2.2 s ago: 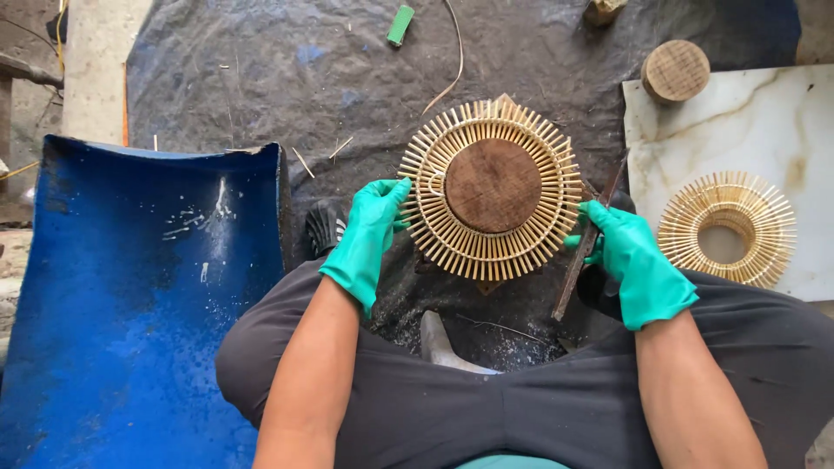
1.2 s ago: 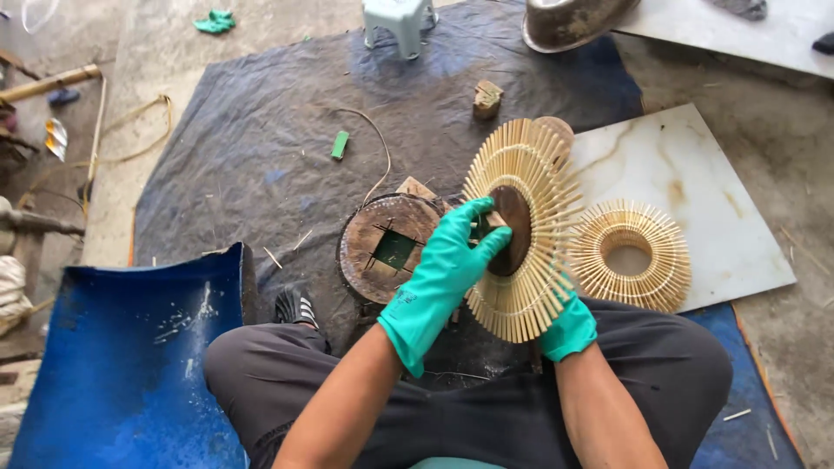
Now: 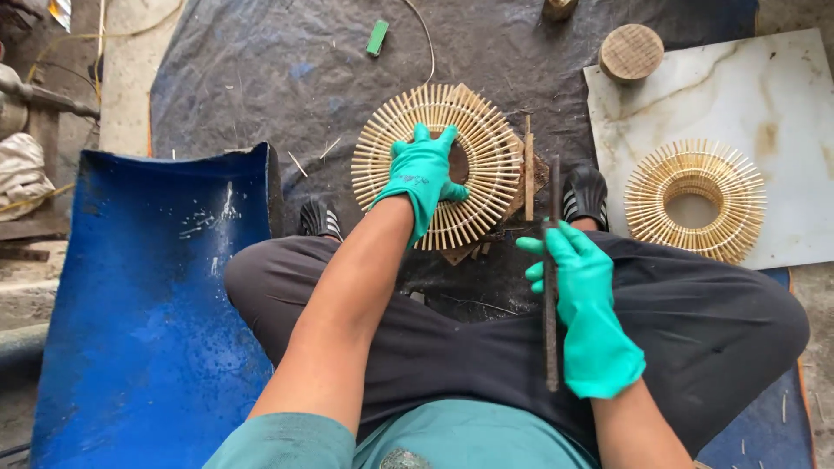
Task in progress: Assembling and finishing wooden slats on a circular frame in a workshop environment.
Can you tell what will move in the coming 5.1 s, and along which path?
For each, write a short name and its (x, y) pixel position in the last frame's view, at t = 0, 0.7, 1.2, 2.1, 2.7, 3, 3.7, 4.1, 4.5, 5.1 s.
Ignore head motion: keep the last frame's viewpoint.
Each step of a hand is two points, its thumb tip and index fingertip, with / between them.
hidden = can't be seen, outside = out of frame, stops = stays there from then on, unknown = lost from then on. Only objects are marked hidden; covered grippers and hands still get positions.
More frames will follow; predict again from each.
left hand: (463, 202)/(450, 133) (451, 207)/(455, 135) (454, 199)/(457, 142) (447, 204)/(447, 125) (454, 196)/(451, 132) (452, 196)/(453, 130) (452, 197)/(447, 129) (450, 198)/(448, 129) (445, 203)/(449, 130) (455, 194)/(431, 129)
right hand: (551, 232)/(546, 221) (537, 231)/(531, 227) (524, 231)/(525, 222) (535, 230)/(531, 224) (530, 227)/(527, 222) (529, 227)/(527, 220) (526, 223)/(522, 219) (530, 222)/(526, 216) (533, 220)/(531, 213) (536, 220)/(535, 213)

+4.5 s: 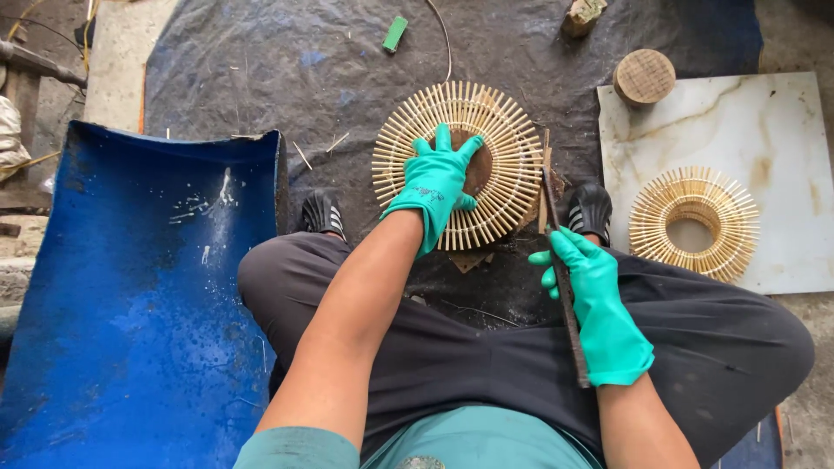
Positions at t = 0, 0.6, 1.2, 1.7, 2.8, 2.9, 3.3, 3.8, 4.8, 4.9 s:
left hand: (468, 212)/(477, 138) (478, 203)/(458, 136) (468, 203)/(463, 136) (480, 195)/(467, 136) (485, 198)/(480, 140) (482, 199)/(479, 138) (478, 200)/(480, 139) (477, 202)/(455, 130) stops

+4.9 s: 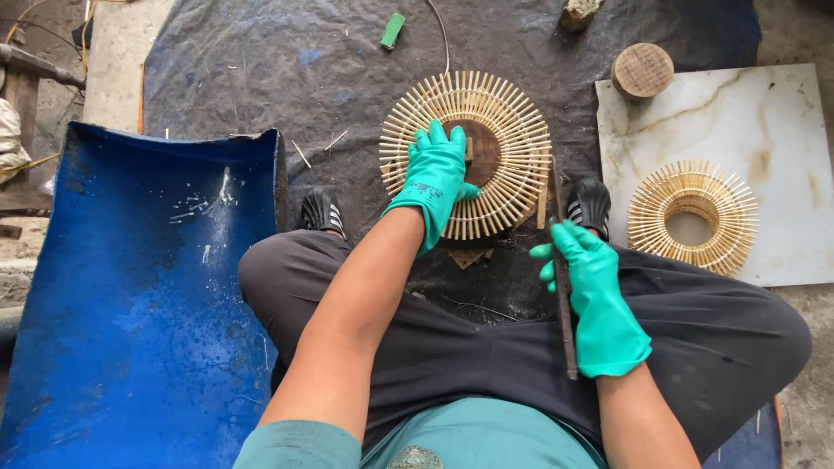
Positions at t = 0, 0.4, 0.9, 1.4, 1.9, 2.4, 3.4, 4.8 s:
left hand: (477, 199)/(455, 126) (487, 191)/(454, 131) (480, 196)/(458, 131) (479, 207)/(467, 138) (490, 198)/(467, 135) (483, 206)/(478, 139) (488, 203)/(485, 146) (489, 207)/(502, 134)

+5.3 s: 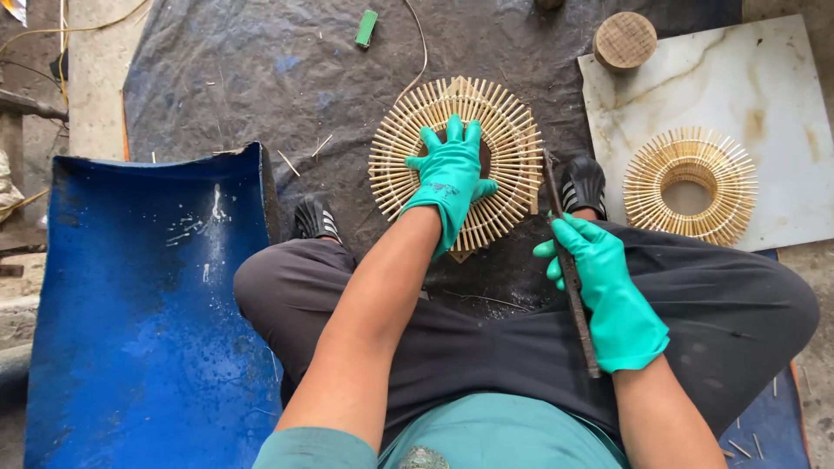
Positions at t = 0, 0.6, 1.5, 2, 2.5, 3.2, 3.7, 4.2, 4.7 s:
left hand: (496, 191)/(478, 124) (488, 201)/(480, 132) (485, 201)/(487, 141) (486, 194)/(485, 147) (483, 197)/(469, 129) (485, 196)/(478, 132) (478, 202)/(479, 138) (476, 207)/(472, 129) (478, 194)/(475, 137)

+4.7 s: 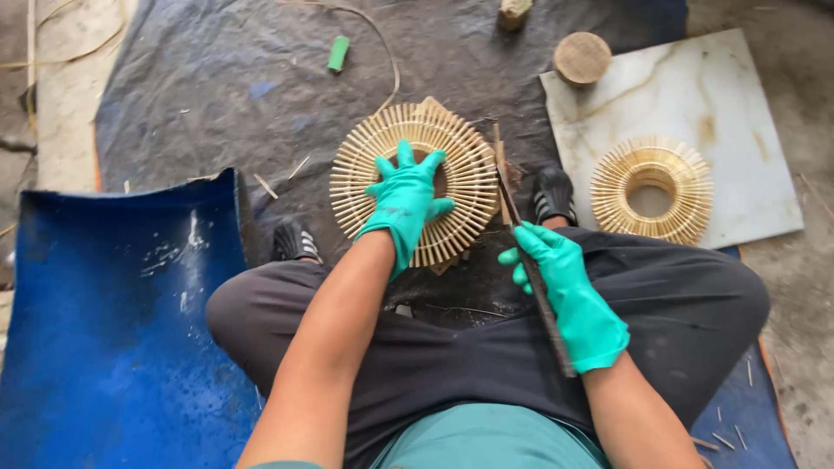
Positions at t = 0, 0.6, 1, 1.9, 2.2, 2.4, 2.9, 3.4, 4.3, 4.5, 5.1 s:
round bamboo slat frame: (414, 185) (416, 180) (418, 180) (421, 179) (424, 178) (426, 179) (429, 182) (426, 171) stops
brown wooden disc with square peg: (416, 182) (418, 180) (418, 178) (419, 180) (421, 179) (426, 179) (428, 181) (425, 172) stops
long dark metal knife: (533, 274) (533, 263) (536, 263) (535, 263) (533, 260) (535, 261) (540, 263) (536, 263) (526, 257) (539, 260) (539, 258)
left hand: (452, 209)/(446, 153) (447, 214)/(429, 140) (434, 225)/(427, 147) (416, 202)/(398, 168) (413, 201)/(401, 188) (408, 197)/(402, 184) (435, 208)/(403, 165) (421, 204)/(403, 162) (428, 194)/(397, 160) (425, 192)/(398, 156) (436, 203)/(395, 154)
right hand: (521, 232)/(513, 227) (521, 223)/(516, 215) (523, 223)/(518, 215) (521, 223)/(515, 218) (522, 222)/(520, 215) (526, 222)/(524, 214) (529, 223)/(526, 216) (523, 225)/(517, 222) (520, 221)/(516, 216) (527, 220)/(521, 216) (531, 218)/(526, 209)

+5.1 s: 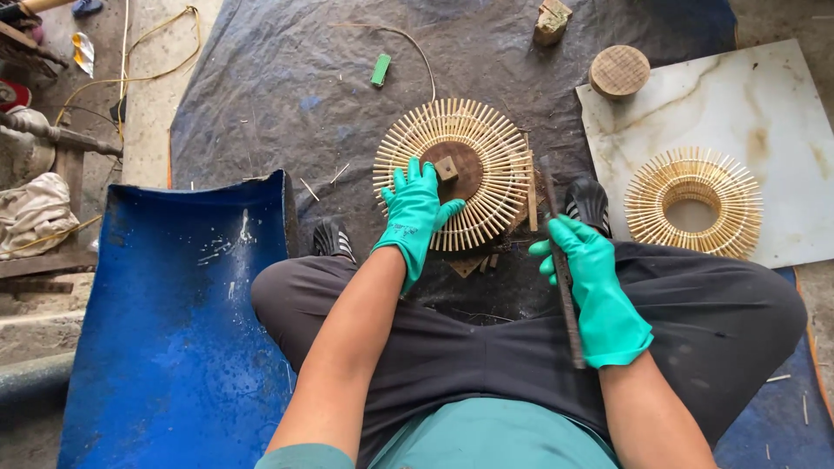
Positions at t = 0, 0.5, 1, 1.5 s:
round bamboo slat frame: (452, 173) (452, 172) (456, 165) (349, 148)
long dark metal knife: (562, 264) (568, 94) (598, 94) (516, 173)
left hand: (462, 209)/(425, 163) (392, 205)/(393, 198) (398, 206)/(400, 201) (303, 226)/(304, 216)
right hand: (554, 223)/(550, 216) (508, 131)/(521, 119) (593, 58)/(607, 44) (510, 187)/(514, 189)

